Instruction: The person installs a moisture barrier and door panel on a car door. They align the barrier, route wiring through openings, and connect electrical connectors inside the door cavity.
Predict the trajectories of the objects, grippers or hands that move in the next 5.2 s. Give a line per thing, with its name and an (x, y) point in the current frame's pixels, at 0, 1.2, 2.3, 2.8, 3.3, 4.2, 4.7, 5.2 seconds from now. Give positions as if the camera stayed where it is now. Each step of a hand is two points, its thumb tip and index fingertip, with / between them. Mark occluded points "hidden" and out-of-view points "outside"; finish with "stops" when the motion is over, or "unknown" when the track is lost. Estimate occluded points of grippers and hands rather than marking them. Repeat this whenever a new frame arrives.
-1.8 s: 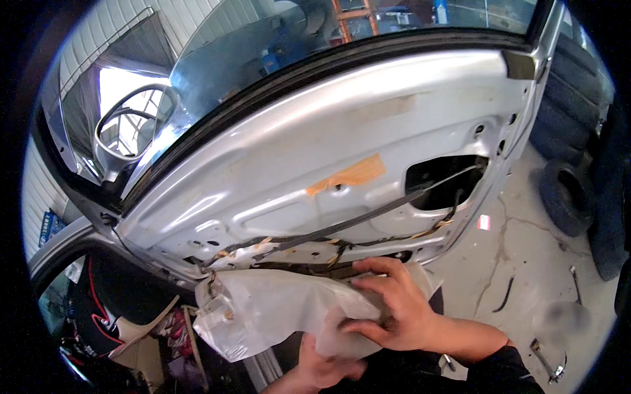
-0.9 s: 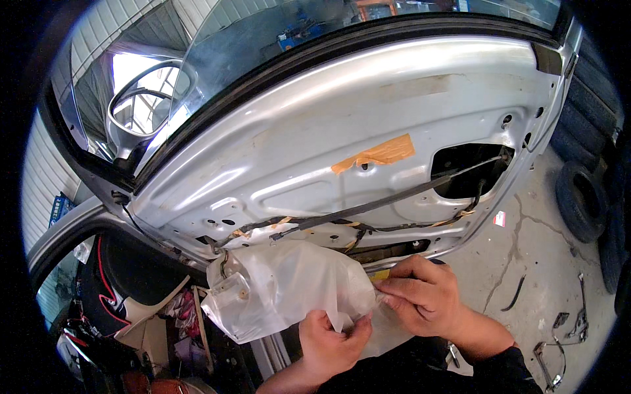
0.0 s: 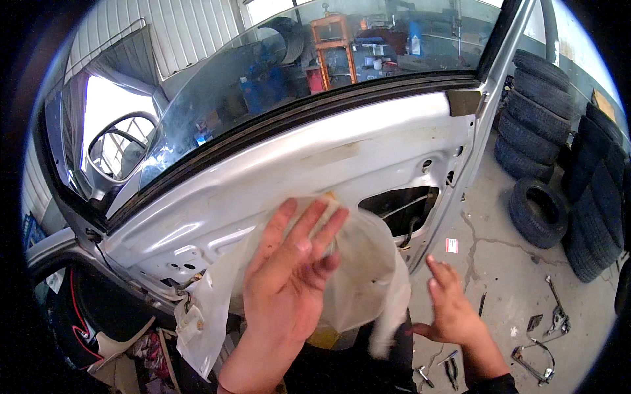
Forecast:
translucent plastic moisture barrier sheet: (340, 271) (367, 254) (359, 251) (370, 260) (356, 262) (363, 247) (358, 240) (369, 233)
left hand: (303, 239)/(294, 199) (447, 149)/(431, 133) (453, 109)/(440, 98) (451, 113)/(443, 98) (448, 133)/(454, 121) (444, 114)/(447, 102) (436, 93)/(444, 89) (455, 105)/(460, 94)
right hand: (408, 333)/(426, 280) (468, 163)/(475, 148) (454, 133)/(445, 109) (435, 151)/(472, 105) (439, 160)/(446, 145) (447, 131)/(452, 125) (447, 120)/(448, 122) (458, 129)/(457, 134)

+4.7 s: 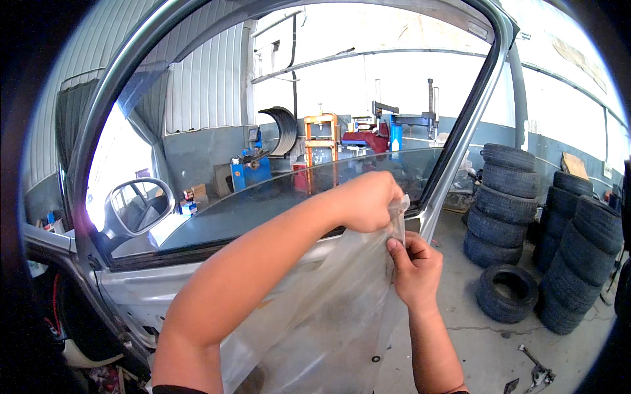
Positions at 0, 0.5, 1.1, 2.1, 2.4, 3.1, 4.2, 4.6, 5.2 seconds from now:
translucent plastic moisture barrier sheet: (320, 325) (331, 321) (359, 357) (237, 348) (228, 361) (254, 371) (264, 390) (255, 384) (251, 387)
black-sleeved door handle cable: hidden hidden hidden hidden (237, 334) (250, 322) (321, 352) (305, 392) (316, 359)
left hand: (382, 224)/(389, 220) (397, 230)/(403, 220) (364, 311)/(368, 288) (150, 329)/(151, 324) outside (338, 364)/(307, 342) (328, 385)/(325, 380) (318, 378)/(315, 372) (301, 391)/(301, 381)
right hand: (389, 242)/(391, 243) (399, 246)/(399, 250) (416, 292)/(414, 293) (389, 308)/(407, 292) (277, 309)/(287, 307) (263, 330)/(255, 317) (336, 341)/(332, 339) (333, 356)/(329, 356) (305, 369)/(299, 349)

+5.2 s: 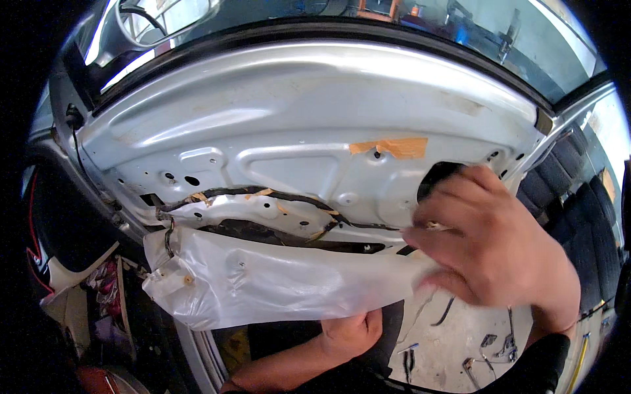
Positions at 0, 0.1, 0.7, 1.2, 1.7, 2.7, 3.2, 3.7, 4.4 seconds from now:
translucent plastic moisture barrier sheet: (291, 281) (293, 278) (304, 265) (310, 271) (290, 273) (298, 289) (292, 290) (294, 290) (296, 286)
black-sleeved door handle cable: (406, 250) (474, 194) (400, 288) (447, 194) (458, 243) (418, 271) (479, 201) (490, 206) (419, 275)
left hand: (372, 296)/(379, 282) (380, 296)/(388, 283) (394, 307)/(394, 275) (408, 293)/(403, 269) (374, 280)/(378, 259) (392, 308)/(395, 288) (398, 308)/(407, 289) (386, 308)/(399, 288) (395, 280)/(414, 277)
right hand: (429, 273)/(422, 238) (435, 289)/(426, 257) (469, 238)/(467, 223) (440, 262)/(444, 236) (416, 271)/(412, 256) (444, 282)/(442, 254) (430, 270)/(428, 262) (421, 261)/(431, 252) (423, 286)/(429, 270)

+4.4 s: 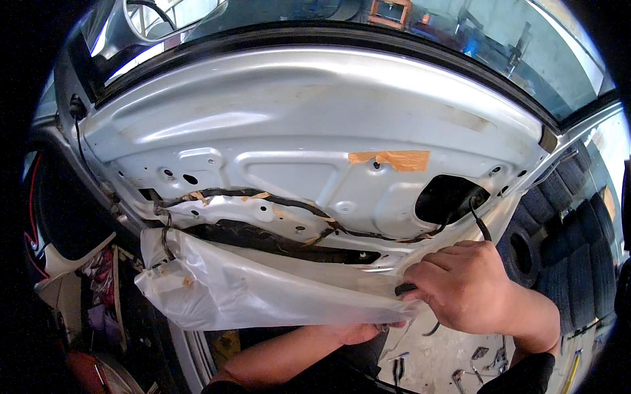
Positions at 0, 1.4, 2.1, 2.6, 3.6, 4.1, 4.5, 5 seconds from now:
translucent plastic moisture barrier sheet: (286, 291) (292, 290) (309, 295) (319, 292) (293, 287) (287, 294) (290, 294) (297, 298)
black-sleeved door handle cable: (409, 288) (427, 245) (439, 276) (429, 300) (446, 269) (437, 255) (454, 273) (430, 256)
left hand: (385, 290)/(404, 288) (375, 275)/(405, 272) (328, 284)/(356, 281) (318, 282)/(343, 281) (351, 268)/(381, 267) (364, 284)/(385, 270) (374, 300)/(391, 282) (341, 310)/(350, 290)
right hand: (412, 300)/(419, 283) (416, 280)/(431, 259) (409, 314)/(405, 292) (398, 320)/(386, 297) (408, 284)/(408, 275) (386, 293)/(395, 273) (389, 301)/(410, 273) (408, 297)/(423, 303)

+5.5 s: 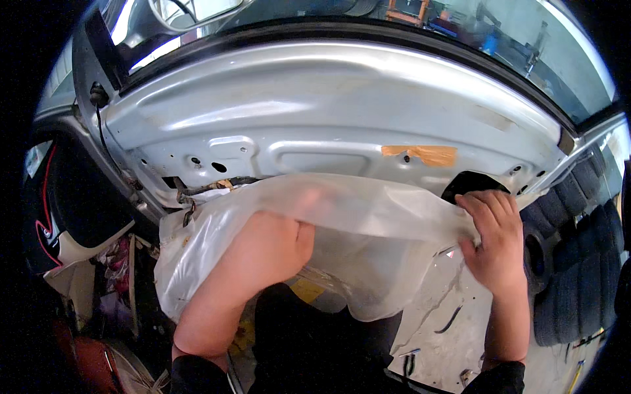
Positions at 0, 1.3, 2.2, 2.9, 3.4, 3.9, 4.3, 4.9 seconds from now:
translucent plastic moisture barrier sheet: (340, 231) (368, 223) (379, 167) (353, 223) (383, 225) (371, 177) (366, 170) (371, 165)
left hand: (309, 218)/(318, 192) (261, 300)/(258, 287) (318, 294)/(319, 284) (255, 289)/(247, 273) (202, 217)/(173, 181) (195, 127)/(185, 126) (193, 118)/(179, 116) (179, 118)/(169, 116)
right hand: (459, 233)/(463, 200) (418, 279)/(432, 272) (362, 319)/(380, 284) (431, 278)/(438, 274) (520, 200)/(536, 192) (543, 168)/(548, 169) (546, 156)/(549, 160) (550, 158)/(550, 158)

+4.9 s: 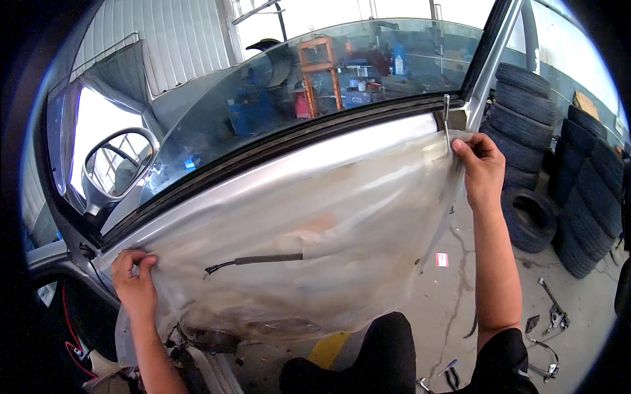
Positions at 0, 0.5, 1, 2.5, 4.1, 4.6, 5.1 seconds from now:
translucent plastic moisture barrier sheet: (301, 241) (314, 245) (310, 239) (312, 248) (264, 303) (217, 293) (227, 281)
left hand: (148, 259)/(140, 260) (148, 261)/(142, 263) (147, 262)/(141, 265) (229, 273)/(229, 260) (128, 334)/(121, 334) (125, 310)/(117, 312) (116, 269)/(111, 269)
right hand: (453, 141)/(457, 140) (458, 147)/(461, 142) (453, 149)/(460, 146) (433, 168)/(453, 137) (406, 182)/(414, 150) (116, 287)/(112, 287) (101, 294)/(99, 274)

